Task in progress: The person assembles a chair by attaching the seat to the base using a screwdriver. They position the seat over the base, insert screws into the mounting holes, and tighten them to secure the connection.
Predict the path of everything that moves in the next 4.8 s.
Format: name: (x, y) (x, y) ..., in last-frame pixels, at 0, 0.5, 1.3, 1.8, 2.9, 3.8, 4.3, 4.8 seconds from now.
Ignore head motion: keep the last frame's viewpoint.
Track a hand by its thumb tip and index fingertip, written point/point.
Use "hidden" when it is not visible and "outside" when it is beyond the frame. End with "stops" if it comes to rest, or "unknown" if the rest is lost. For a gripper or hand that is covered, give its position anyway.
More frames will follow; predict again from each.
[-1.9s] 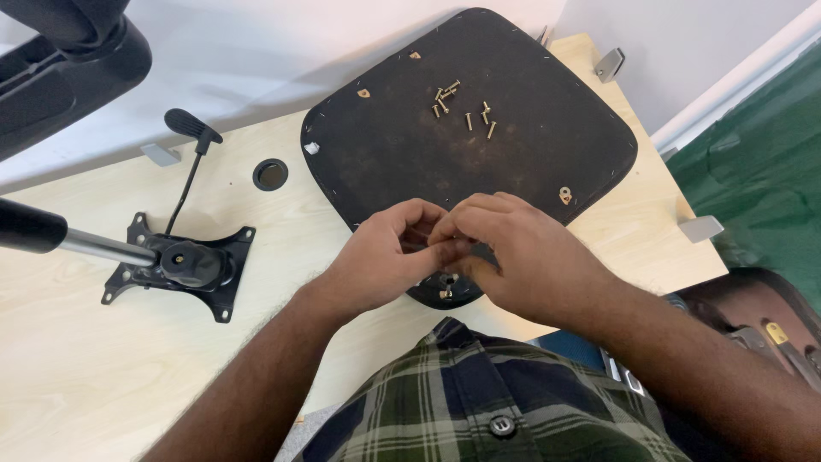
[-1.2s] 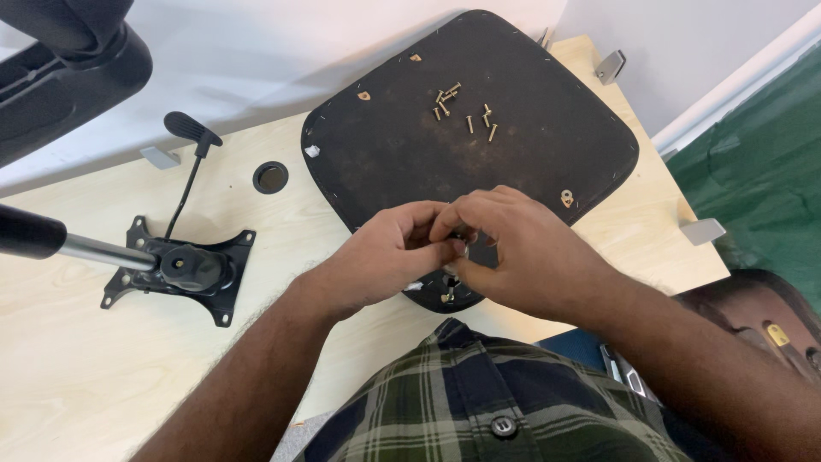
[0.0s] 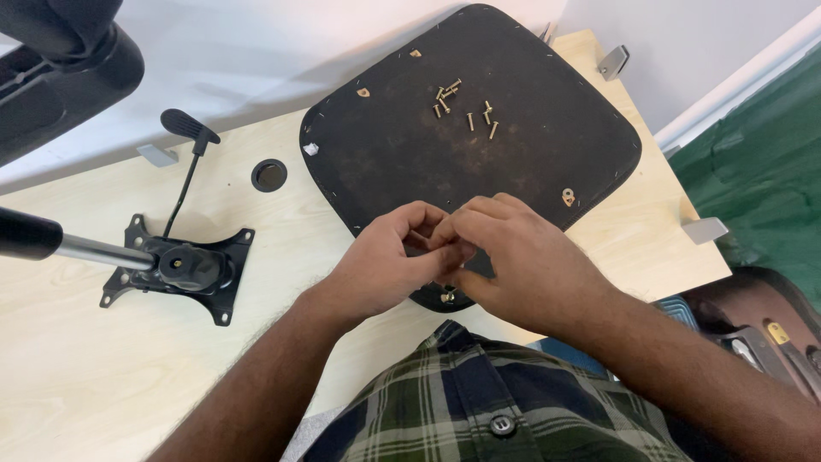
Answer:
black-handled screwdriver: (454, 257) (455, 249) (456, 242) (455, 240) (459, 249) (460, 259) (459, 254) (460, 252)
left hand: (465, 250)/(454, 241) (455, 251)/(445, 234) (458, 251)/(460, 226) (457, 253)/(461, 223) (466, 250)/(470, 230) (467, 264)/(472, 237) (462, 259)/(470, 236) (471, 259)/(482, 228)
right hand: (454, 282)/(449, 253) (453, 276)/(451, 249) (444, 274)/(438, 235) (452, 271)/(449, 237) (455, 277)/(446, 246) (459, 284)/(441, 260) (465, 289)/(440, 255) (459, 282)/(435, 242)

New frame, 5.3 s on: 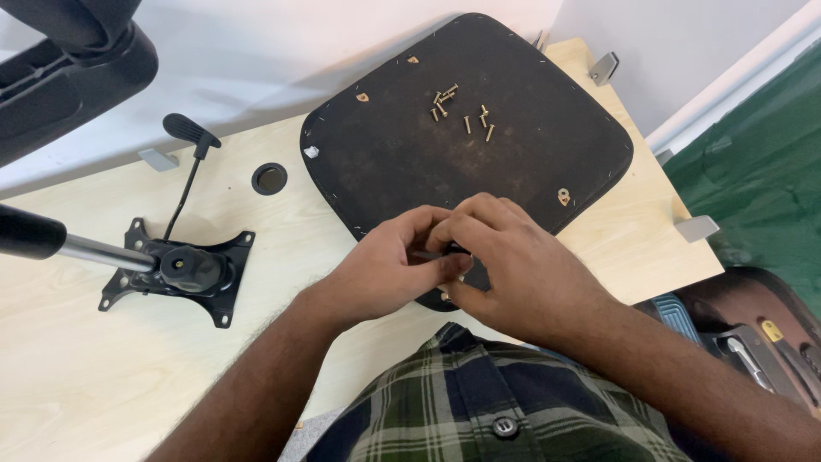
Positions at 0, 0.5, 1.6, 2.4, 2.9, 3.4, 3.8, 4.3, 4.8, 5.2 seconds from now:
left hand: (464, 262)/(463, 234) (468, 265)/(451, 253) (458, 273)/(448, 246) (457, 266)/(458, 253) (464, 267)/(453, 251) (461, 264)/(450, 250) (459, 263)/(462, 248) (463, 267)/(460, 249) (459, 267)/(453, 245) (453, 273)/(462, 245)

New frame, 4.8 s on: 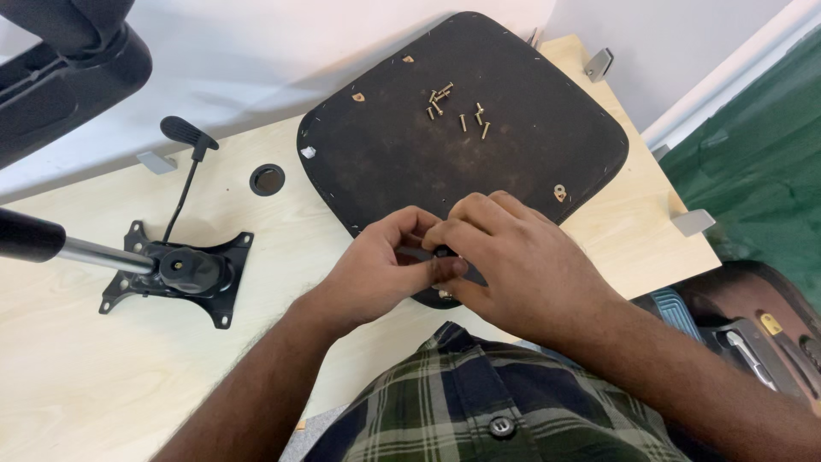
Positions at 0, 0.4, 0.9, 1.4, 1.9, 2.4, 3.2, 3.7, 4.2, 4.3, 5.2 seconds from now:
black-handled screwdriver: (444, 253) (443, 261) (445, 267) (443, 261) (455, 275) (459, 271) (461, 267) (459, 274) (470, 271) (469, 271) (461, 248)
left hand: (454, 266)/(449, 244) (449, 272)/(457, 244) (453, 269)/(452, 254) (458, 273)/(454, 253) (453, 280)/(459, 253) (460, 271)/(467, 249) (415, 283)/(418, 267) (440, 305)/(441, 295) (437, 298)/(439, 287) (434, 299)/(437, 288) (464, 277)/(455, 252)
right hand: (449, 281)/(441, 248) (451, 280)/(437, 259) (443, 290)/(433, 263) (446, 283)/(434, 256) (474, 281)/(447, 277) (475, 270)/(437, 254) (448, 271)/(463, 228) (473, 281)/(450, 253) (480, 248)/(506, 246) (472, 252)/(487, 244) (460, 266)/(452, 238)

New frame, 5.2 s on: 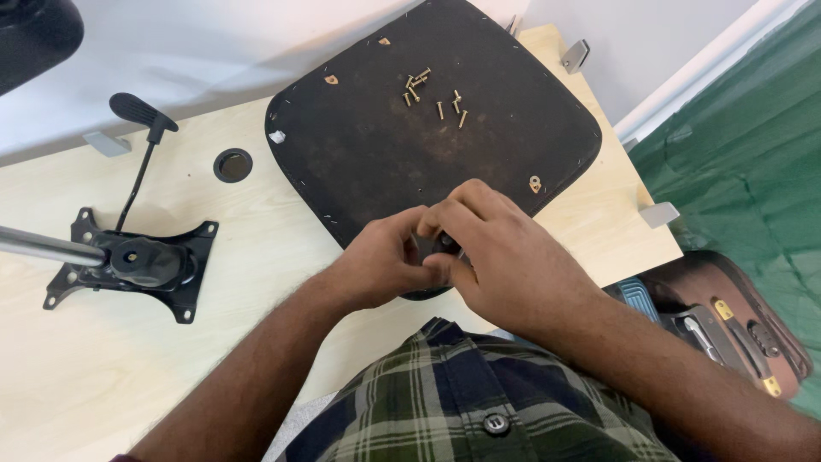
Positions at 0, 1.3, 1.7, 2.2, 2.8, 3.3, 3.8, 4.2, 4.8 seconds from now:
black-handled screwdriver: (446, 244) (446, 262) (446, 267) (448, 266) (448, 266) (450, 266) (438, 261) (443, 253) (447, 253)
left hand: (449, 273)/(439, 247) (455, 286)/(456, 230) (424, 316)/(427, 282) (432, 302)/(407, 296) (427, 296)/(406, 293) (416, 298)/(419, 288) (403, 289)/(411, 265) (446, 272)/(443, 258) (450, 283)/(457, 229)
right hand: (447, 262)/(438, 233) (458, 279)/(425, 248) (456, 282)/(437, 250) (456, 286)/(439, 250) (448, 290)/(440, 251) (452, 291)/(444, 251) (450, 273)/(429, 257) (442, 271)/(451, 248) (458, 273)/(441, 248)

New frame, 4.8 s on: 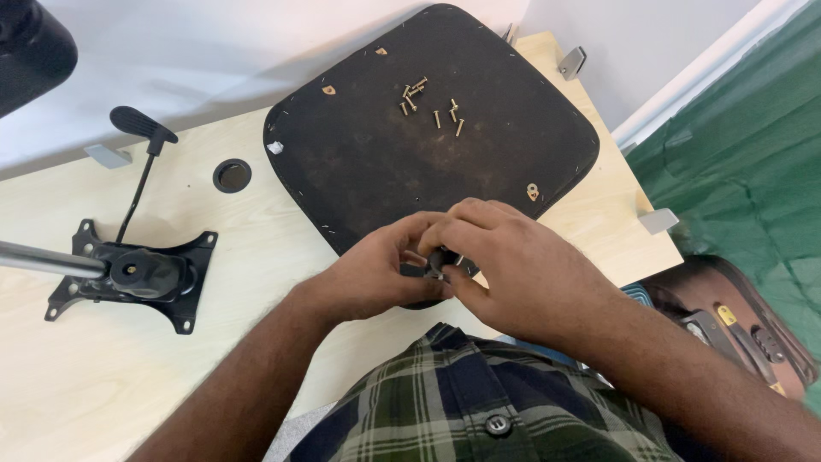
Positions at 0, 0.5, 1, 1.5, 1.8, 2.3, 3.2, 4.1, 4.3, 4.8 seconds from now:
black-handled screwdriver: (443, 259) (447, 262) (453, 263) (453, 266) (452, 265) (449, 266) (444, 279) (442, 251) stops
left hand: (446, 289)/(452, 236) (432, 307)/(419, 275) (424, 304)/(420, 301) (426, 310)/(425, 305) (429, 305)/(407, 306) (412, 311)/(412, 298) (414, 309)/(415, 295) (436, 260)/(455, 224) (452, 252)/(463, 219) (453, 237)/(467, 206)
right hand: (454, 279)/(437, 255) (440, 280)/(442, 248) (445, 281)/(450, 245) (443, 282)/(448, 244) (443, 281)/(449, 246) (440, 284)/(446, 249) (451, 287)/(430, 276) (448, 276)/(427, 242) (439, 275)/(431, 234) (454, 258)/(439, 221)

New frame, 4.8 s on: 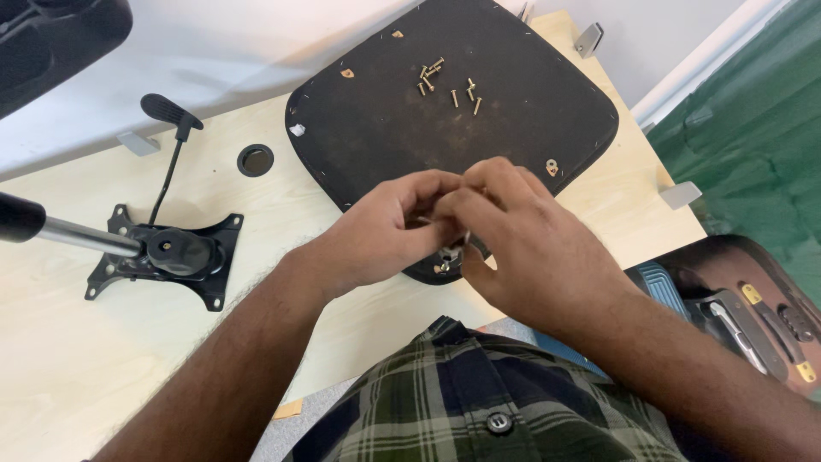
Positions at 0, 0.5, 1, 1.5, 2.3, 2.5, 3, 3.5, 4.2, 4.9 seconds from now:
black chair seat: (450, 130) (450, 130) (450, 130) (450, 130) (450, 130) (450, 130) (450, 130) (450, 130) (395, 135) (381, 168)
black-handled screwdriver: (455, 240) (468, 241) (472, 235) (474, 240) (511, 191) (486, 232) (502, 198) (473, 179) (457, 231) (457, 231)
brass screw: (440, 267) (440, 267) (440, 267) (450, 264) (406, 215) (409, 205) (401, 170) (397, 142) (378, 166) (378, 166)
left hand: (462, 227)/(477, 195) (473, 228)/(495, 197) (457, 244)/(475, 208) (441, 275)/(439, 270) (409, 226)/(410, 223) (411, 214)/(411, 214) (417, 184)/(407, 185) (414, 164)/(402, 162) (309, 229)/(242, 223) (279, 224)/(229, 210)
right hand: (463, 247)/(447, 210) (476, 256)/(462, 217) (482, 246)/(469, 220) (481, 252)/(472, 221) (544, 192)/(557, 181) (511, 243)/(495, 250) (482, 219)/(483, 224) (449, 206)/(470, 212) (561, 152)/(615, 113) (532, 236)/(584, 241)

